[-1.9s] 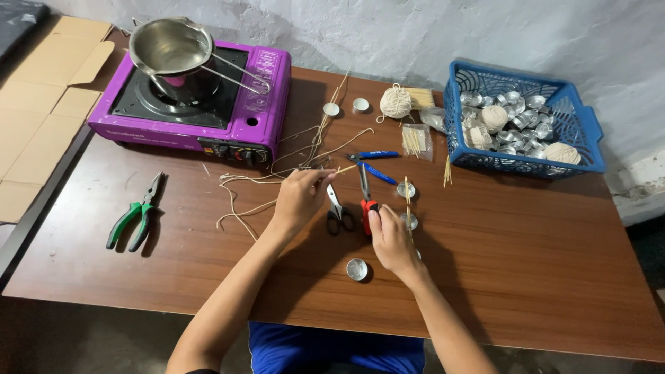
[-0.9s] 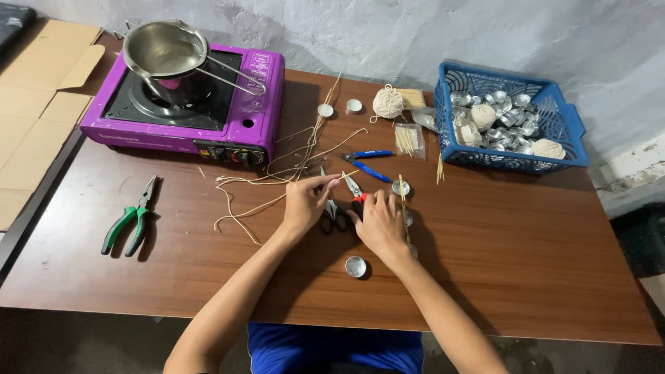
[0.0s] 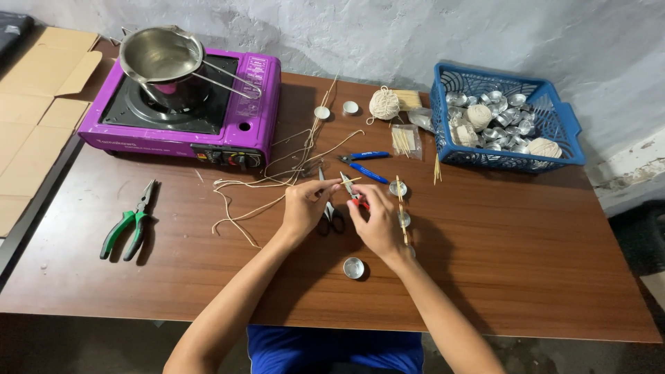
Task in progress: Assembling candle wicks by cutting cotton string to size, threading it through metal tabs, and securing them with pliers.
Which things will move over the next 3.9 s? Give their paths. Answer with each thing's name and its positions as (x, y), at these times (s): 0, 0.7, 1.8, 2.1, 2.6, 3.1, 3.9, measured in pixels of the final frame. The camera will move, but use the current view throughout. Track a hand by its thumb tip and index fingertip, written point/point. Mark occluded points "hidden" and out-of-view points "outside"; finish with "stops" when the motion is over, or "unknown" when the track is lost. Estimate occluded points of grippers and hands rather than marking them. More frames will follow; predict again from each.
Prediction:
wooden stick wick holder: (348, 182) (348, 192) (360, 247) (356, 264) stops
left hand: (338, 187)/(342, 180) (343, 194)/(347, 190) (353, 242)/(357, 238) (359, 256)/(359, 256) (349, 252)/(355, 257) (350, 252)/(356, 254) (338, 229)/(343, 217)
right hand: (350, 202)/(352, 188) (352, 198)/(352, 191) (363, 261)/(362, 262) (357, 279)/(359, 279) (348, 285)/(355, 283) (345, 291)/(355, 282) (358, 286)/(358, 259)

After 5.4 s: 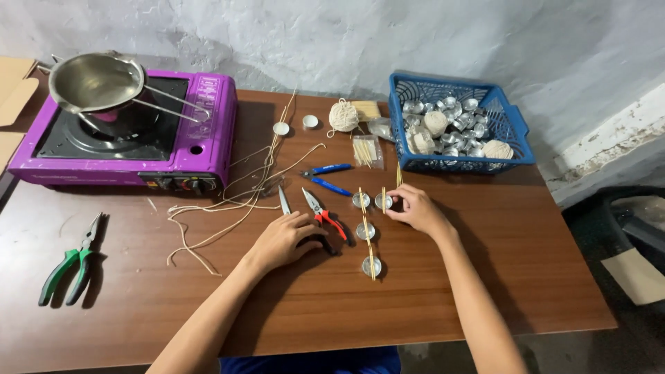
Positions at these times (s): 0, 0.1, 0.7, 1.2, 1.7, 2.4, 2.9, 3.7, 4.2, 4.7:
red and black pliers: (322, 215) (322, 215) (322, 215) (322, 215) (322, 215) (322, 211) (315, 200) (309, 192) stops
black-handled scissors: (288, 211) (288, 208) (297, 200) (296, 197) (295, 197) (287, 198) (287, 194) (286, 193) (289, 191) (287, 198)
aluminium tealight cup: hidden hidden hidden hidden hidden (468, 132) (335, 232) (317, 250) stops
left hand: (324, 245)/(320, 233) (325, 245)/(321, 233) (326, 242)/(324, 232) (328, 245)/(324, 232) (329, 249)/(324, 233) (325, 250)/(316, 226) (314, 239)/(304, 216) (300, 236)/(294, 208) (298, 226)/(295, 212) (288, 172)/(277, 164)
right hand: (389, 214)/(388, 195) (387, 212)/(387, 195) (392, 212)/(391, 193) (434, 169)/(431, 162) (444, 141)/(445, 145) (456, 131)/(458, 127) (334, 244)/(330, 223) (323, 201)/(328, 171) (309, 205)/(316, 182) (319, 196)/(322, 176)

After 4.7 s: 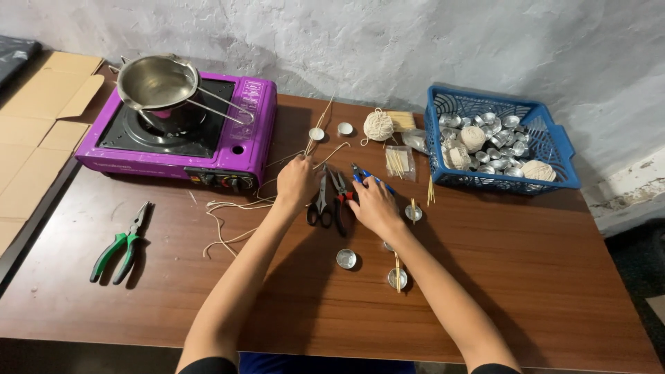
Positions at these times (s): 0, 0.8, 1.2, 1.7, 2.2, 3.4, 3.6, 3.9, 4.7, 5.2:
short wick with metal tab: hidden (347, 160) (350, 167) (355, 163) (353, 165) (351, 162) (351, 162) (348, 163) (339, 157) (331, 147)
left hand: (322, 177)/(312, 168) (349, 171)/(343, 162) (349, 171)/(346, 165) (355, 170)/(354, 163) (353, 170)/(352, 162) (349, 162)/(346, 158) (347, 159)/(343, 150) (346, 158)/(348, 146) (342, 152)/(332, 145) (330, 143)/(320, 136)
right hand: (351, 204)/(355, 184) (350, 168)/(355, 152) (353, 168)/(357, 158) (355, 169)/(359, 159) (354, 179)/(355, 163) (355, 179)/(355, 162) (357, 176)/(359, 159) (360, 175)/(361, 157) (361, 167)/(373, 146) (361, 201)/(380, 180)

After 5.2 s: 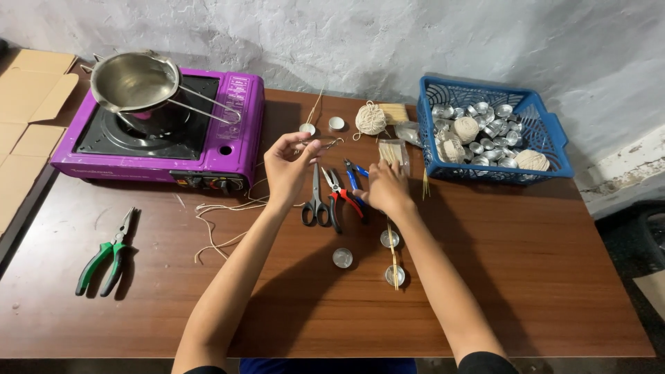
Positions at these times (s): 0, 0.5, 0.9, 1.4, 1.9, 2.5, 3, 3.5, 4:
blue-handled cutters: (355, 175) (357, 168) (357, 178) (352, 178) (351, 176) (353, 180) (355, 176) (358, 179) (349, 189)
short wick with metal tab: (321, 145) (320, 145) (322, 145) (325, 146) (325, 145) (325, 146) (318, 144) (325, 157) (331, 171)
left hand: (319, 142)/(309, 134) (319, 140)/(308, 133) (321, 142)/(308, 135) (324, 146)/(312, 138) (322, 145)/(310, 137) (326, 146)/(315, 136) (318, 143)/(308, 135) (312, 169)/(309, 163) (336, 169)/(335, 164)
right hand: (354, 199)/(373, 176) (351, 189)/(368, 175) (359, 186)/(351, 189) (354, 187)/(348, 191) (354, 184)/(350, 193) (356, 187)/(351, 190) (361, 178)/(348, 187) (357, 190)/(362, 178) (351, 199)/(356, 183)

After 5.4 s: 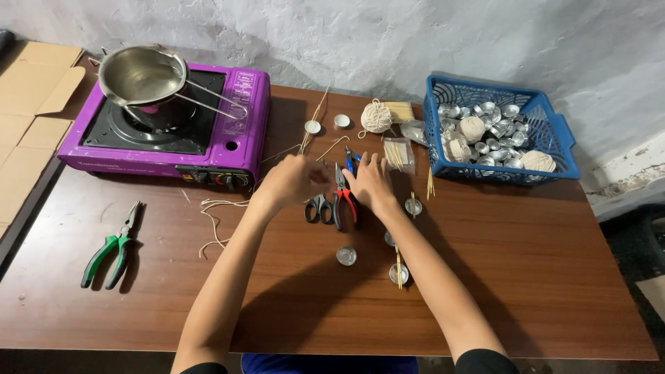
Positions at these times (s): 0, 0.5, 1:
left hand: (330, 193)/(328, 185) (319, 252)/(316, 242) (310, 253)/(311, 246)
right hand: (344, 170)/(367, 154) (404, 177)/(406, 182) (401, 180)/(402, 171)

